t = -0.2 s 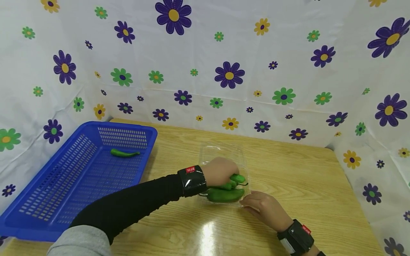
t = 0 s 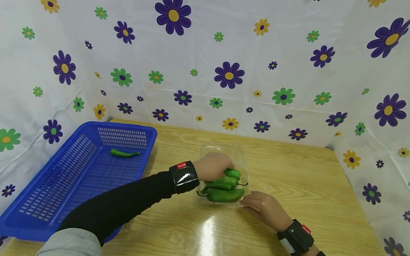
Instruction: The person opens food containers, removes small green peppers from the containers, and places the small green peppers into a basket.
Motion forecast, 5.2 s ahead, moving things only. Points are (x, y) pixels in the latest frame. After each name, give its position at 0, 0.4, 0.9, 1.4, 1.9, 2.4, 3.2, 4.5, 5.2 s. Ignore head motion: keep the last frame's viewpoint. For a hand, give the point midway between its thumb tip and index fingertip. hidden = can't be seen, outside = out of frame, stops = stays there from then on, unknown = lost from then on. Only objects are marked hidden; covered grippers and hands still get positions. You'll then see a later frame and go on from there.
small green pepper: (231, 174) (208, 159) (171, 142) (139, 138) (129, 144) (130, 154) (129, 158) (127, 160) (125, 159)
left hand: (220, 173) (198, 162) (167, 145) (138, 140) (128, 146) (128, 156) (127, 157) (124, 160) (122, 150)

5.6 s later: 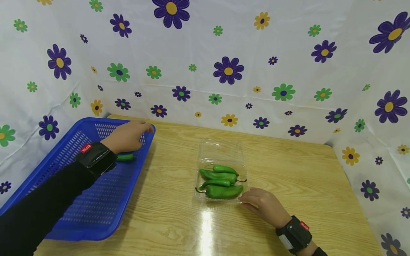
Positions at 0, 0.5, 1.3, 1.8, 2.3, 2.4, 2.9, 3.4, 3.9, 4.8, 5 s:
small curved green pepper: (218, 183) (218, 183) (218, 183) (223, 182) (223, 183) (223, 183) (224, 183) (224, 182) (224, 183) (227, 183) (227, 183)
left hand: (144, 137) (187, 146) (212, 169) (212, 177) (212, 177) (213, 177) (211, 178) (211, 179) (210, 178) (217, 182) (217, 182)

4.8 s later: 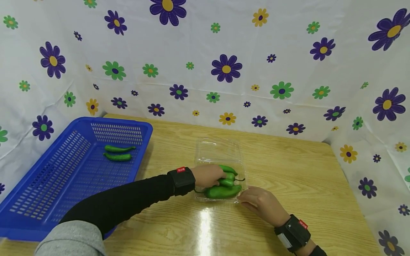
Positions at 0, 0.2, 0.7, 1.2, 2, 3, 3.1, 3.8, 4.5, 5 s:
small curved green pepper: (226, 183) (226, 183) (220, 174) (202, 164) (155, 138) (112, 140) (112, 145) (113, 159) (113, 163) (112, 164)
left hand: (215, 181) (215, 181) (209, 174) (195, 163) (152, 141) (112, 142) (111, 147) (111, 159) (110, 163) (109, 164)

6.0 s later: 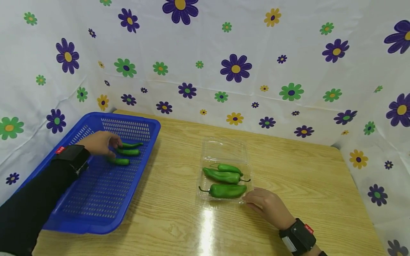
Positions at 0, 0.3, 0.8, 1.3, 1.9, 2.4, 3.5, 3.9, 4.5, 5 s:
small pointed green pepper: (229, 169) (229, 169) (229, 169) (229, 169) (229, 169) (238, 171) (238, 172) (236, 177) stops
left hand: (119, 150) (132, 135) (174, 137) (208, 152) (225, 167) (228, 170) (227, 168) (226, 173) (222, 175) (222, 173)

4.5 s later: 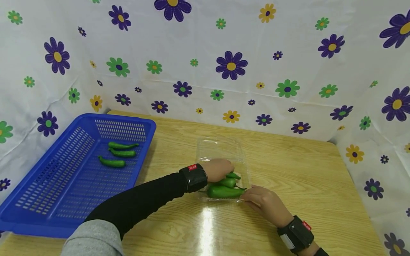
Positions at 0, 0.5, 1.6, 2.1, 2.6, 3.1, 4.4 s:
small pointed green pepper: (233, 176) (232, 174) (231, 164) (224, 156) (196, 150) (173, 153) (119, 159)
left hand: (220, 174) (219, 172) (219, 163) (212, 156) (187, 150) (167, 153) (116, 160)

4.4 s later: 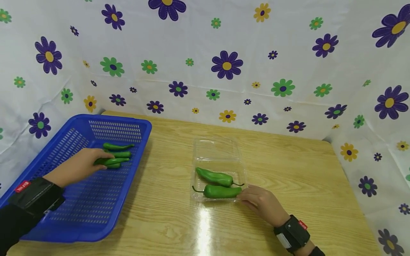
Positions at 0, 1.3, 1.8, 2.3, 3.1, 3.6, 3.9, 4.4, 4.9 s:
small pointed green pepper: (114, 161) (109, 170) (109, 170) (108, 173) (103, 173) stops
left hand: (111, 161) (108, 168) (107, 169) (105, 171) (115, 154) (162, 154) (191, 162) (212, 169) (216, 172)

